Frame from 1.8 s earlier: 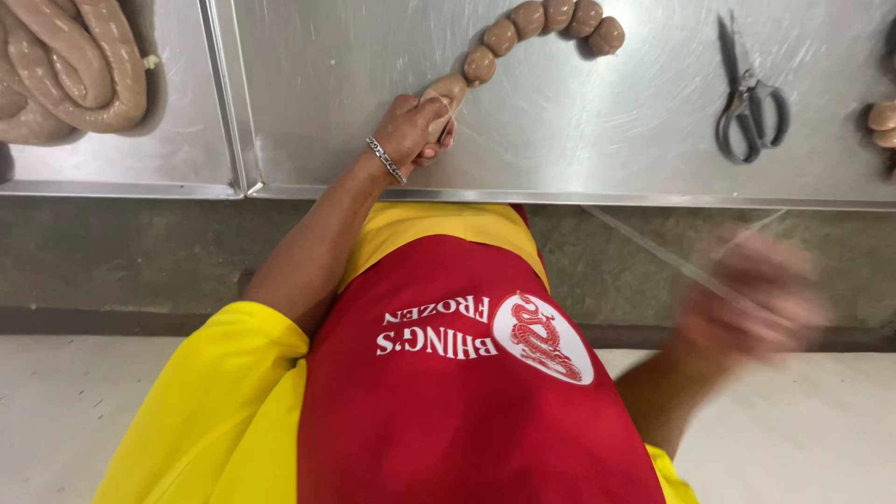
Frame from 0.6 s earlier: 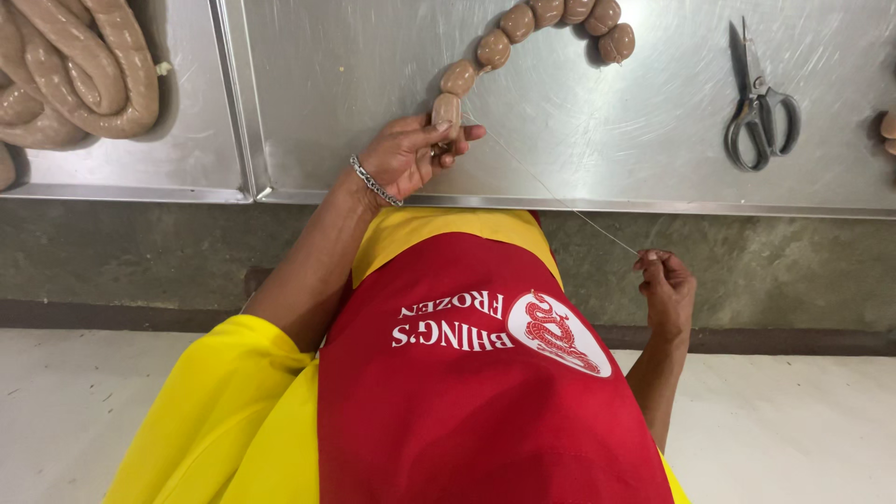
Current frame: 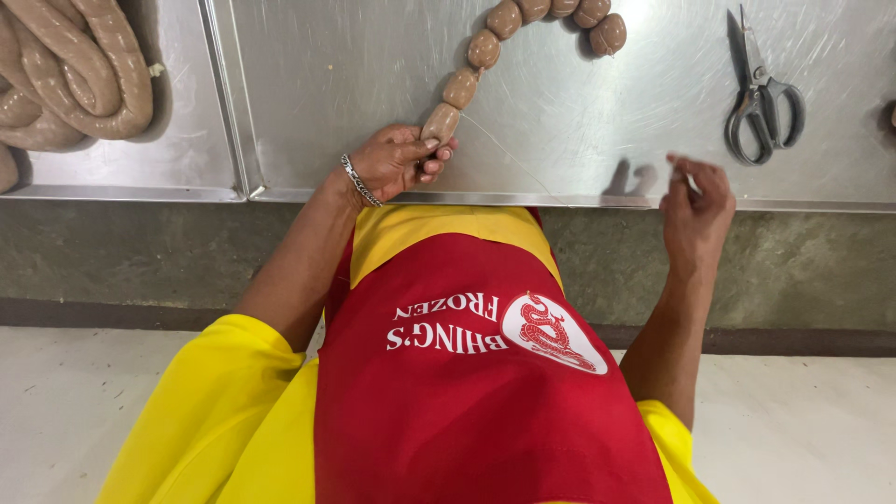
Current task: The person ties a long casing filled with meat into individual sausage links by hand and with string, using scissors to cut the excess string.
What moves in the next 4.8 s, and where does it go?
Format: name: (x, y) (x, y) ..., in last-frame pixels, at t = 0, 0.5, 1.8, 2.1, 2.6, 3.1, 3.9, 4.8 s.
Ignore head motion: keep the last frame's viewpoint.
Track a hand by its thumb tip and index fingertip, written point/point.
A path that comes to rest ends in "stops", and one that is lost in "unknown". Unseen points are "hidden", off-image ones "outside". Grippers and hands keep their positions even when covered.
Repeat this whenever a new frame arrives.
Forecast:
long chain of sausage links: (505, 20) (506, 33) (518, 39) (526, 33) (528, 24) (527, 38) (515, 9) (493, 4)
thin white string: (497, 147) (536, 157) (484, 190) (524, 239) (548, 145) (508, 160) (505, 172) (484, 176)
left hand: (435, 139)/(451, 145) (436, 160)/(445, 167) (427, 129)/(420, 144) (428, 112)/(420, 128) (425, 128)/(420, 135) (418, 121)/(411, 132) (430, 112)/(423, 127) (410, 98)/(403, 114)
right hand: (680, 172)/(673, 160) (575, 43)/outside (592, 307)/(581, 306) (587, 306)/(589, 317) (600, 72)/(637, 23) (676, 244)/(671, 248) (715, 142)/(719, 122) (660, 279)/(651, 275)

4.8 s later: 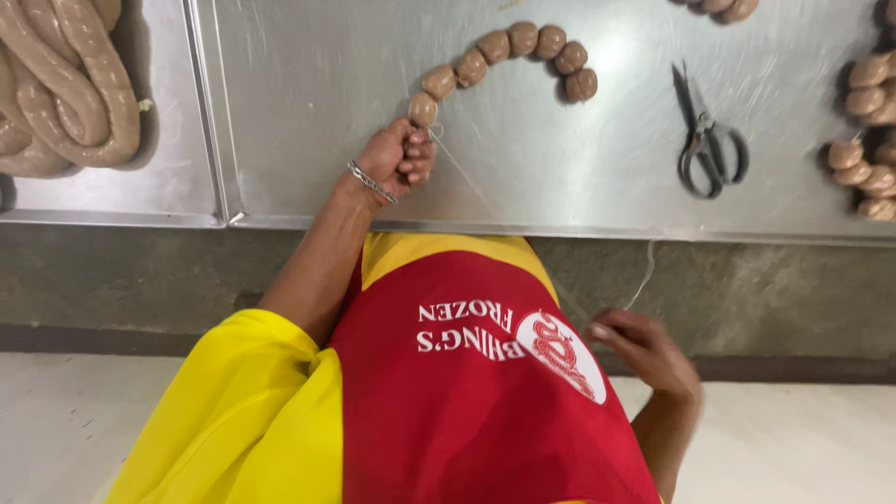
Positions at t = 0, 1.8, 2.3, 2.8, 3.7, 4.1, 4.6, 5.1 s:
long chain of sausage links: (493, 48) (508, 34) stops
short chain of four sausage links: hidden outside outside outside (619, 72) (526, 141) (506, 131) (466, 99)
thin white string: (483, 200) (505, 219) (496, 204) (541, 225) stops
right hand: (648, 299)/(640, 296) (615, 289)/(603, 289) (724, 329)/(711, 345) (707, 69)/(717, 54) (647, 60)/(605, 66) (512, 137)/(518, 149) (488, 132)/(482, 120) (524, 99)/(528, 64)

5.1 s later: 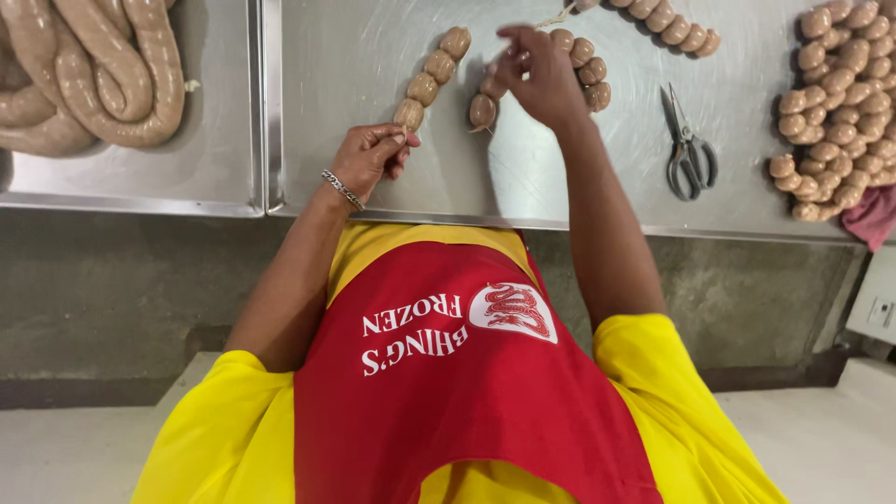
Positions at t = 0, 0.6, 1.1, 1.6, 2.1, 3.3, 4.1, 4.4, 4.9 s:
long chain of sausage links: (563, 45) (563, 45) (563, 45) (462, 46) (437, 21) (483, 37) (445, 63) (435, 52) (435, 70)
short chain of four sausage links: (431, 77) (393, 58) (409, 57) (405, 60) (401, 49) (411, 52) stops
thin white string: (496, 189) (484, 133) hidden hidden hidden hidden hidden hidden hidden
left hand: (403, 136)/(413, 147) (399, 134)/(415, 129) (422, 132)/(436, 134) (423, 138)/(441, 128) (422, 135)/(437, 117) (419, 117)/(426, 125) (426, 121)/(419, 136) (428, 121)/(423, 134) (428, 128)/(431, 135)
right hand: (488, 77)/(491, 43) (461, 134)/(463, 118) (466, 141)/(480, 130) (450, 122)/(451, 120) (422, 128)/(421, 133) (438, 119)/(440, 120) (432, 143)/(438, 137) (431, 144)/(437, 139) (438, 156)/(445, 144)

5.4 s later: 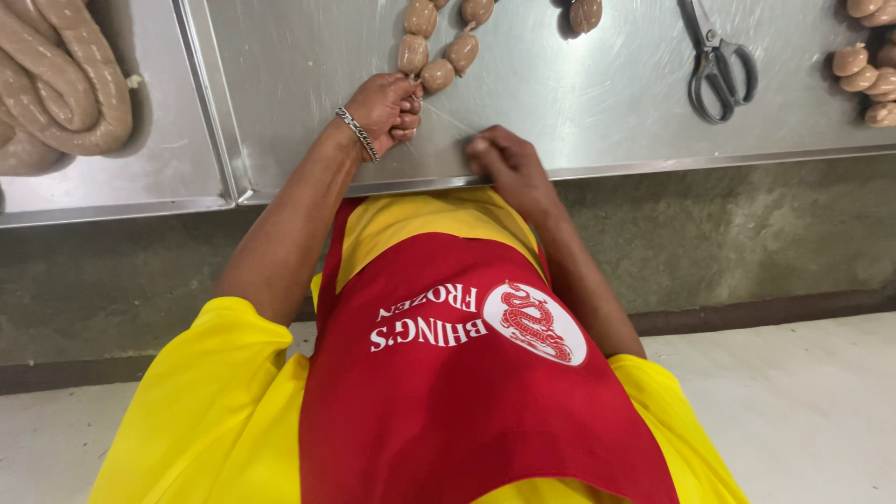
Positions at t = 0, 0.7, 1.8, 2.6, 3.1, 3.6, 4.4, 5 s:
long chain of sausage links: (477, 11) outside outside outside (476, 37) outside outside (476, 3)
short chain of four sausage links: (420, 17) (429, 12) (407, 15) (405, 24) (409, 36) (394, 24) (394, 19) (393, 27)
thin white string: (448, 119) (502, 138) (668, 180) (517, 165) (444, 157) (456, 130) (573, 207) (444, 163)
left hand: (418, 84)/(412, 96) (409, 87)/(411, 103) (393, 94)/(392, 105) (400, 104)/(397, 116) (388, 103)/(386, 118) (387, 103)/(383, 115) (382, 97)/(383, 115) (379, 106)/(379, 122)
right hand: (478, 150)/(474, 151) (637, 126)/(658, 91) (730, 189)/(728, 179) (677, 82)/(680, 39) (462, 183)/(422, 98) (500, 168)/(496, 133) (643, 230)/(642, 246) (431, 100)/(383, 54)

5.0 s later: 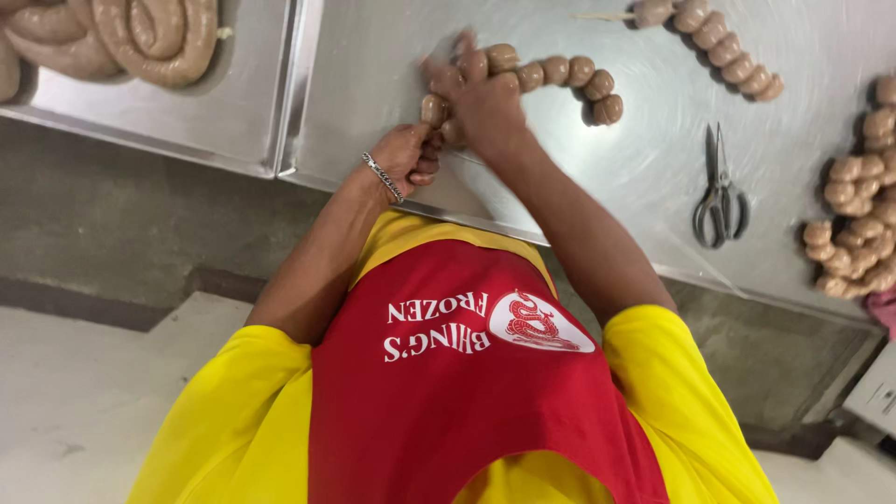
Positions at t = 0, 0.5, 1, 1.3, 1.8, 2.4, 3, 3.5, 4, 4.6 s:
long chain of sausage links: (552, 71) (536, 64) (546, 66) (545, 56) (532, 69) (542, 62) (537, 66) (529, 50) (522, 46) (523, 36)
short chain of four sausage links: (473, 64) (462, 57) (465, 61) (461, 59) (465, 60) (472, 58) (467, 58) (456, 56) (456, 52) (454, 40)
thin white string: (476, 196) (654, 278) (583, 256) (597, 259) (622, 266) (654, 274) (555, 229) (557, 252) (468, 201) (453, 196)
left hand: (434, 127)/(431, 141) (433, 122)/(427, 133) (432, 122)/(425, 137) (434, 126)/(428, 137) (433, 122)/(427, 134) (442, 117)/(438, 132) (439, 116)/(436, 130) (438, 124)/(439, 137) (424, 118)/(426, 127) (429, 127)/(412, 102)
right hand: (480, 137)/(452, 83) (640, 259)/(624, 262) (671, 293)/(666, 310) (639, 140)/(657, 95) (527, 198)/(535, 156) (579, 193)/(604, 166) (655, 258)/(645, 256) (608, 279)/(597, 294) (540, 159)/(538, 138) (644, 150)/(638, 139)

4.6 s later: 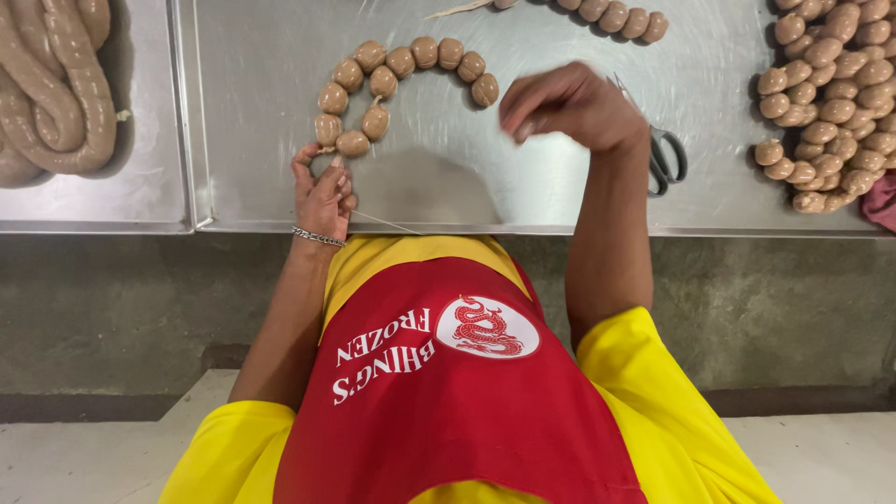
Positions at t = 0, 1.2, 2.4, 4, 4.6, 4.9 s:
thin white string: (389, 224) (373, 221) (371, 223) (386, 237) (391, 172) (422, 166)
black-handled scissors: (658, 147) (495, 194) (539, 176) (541, 165) stops
left hand: (343, 168)/(322, 151) (317, 165)/(323, 170) (317, 171)/(324, 172) (345, 180)/(347, 179) (370, 139)/(377, 142) (399, 151)/(408, 154)
right hand: (525, 129)/(517, 121) (511, 192)/(491, 208) (559, 190)/(558, 166) outside (413, 188)/(395, 192) (456, 137)/(420, 110)

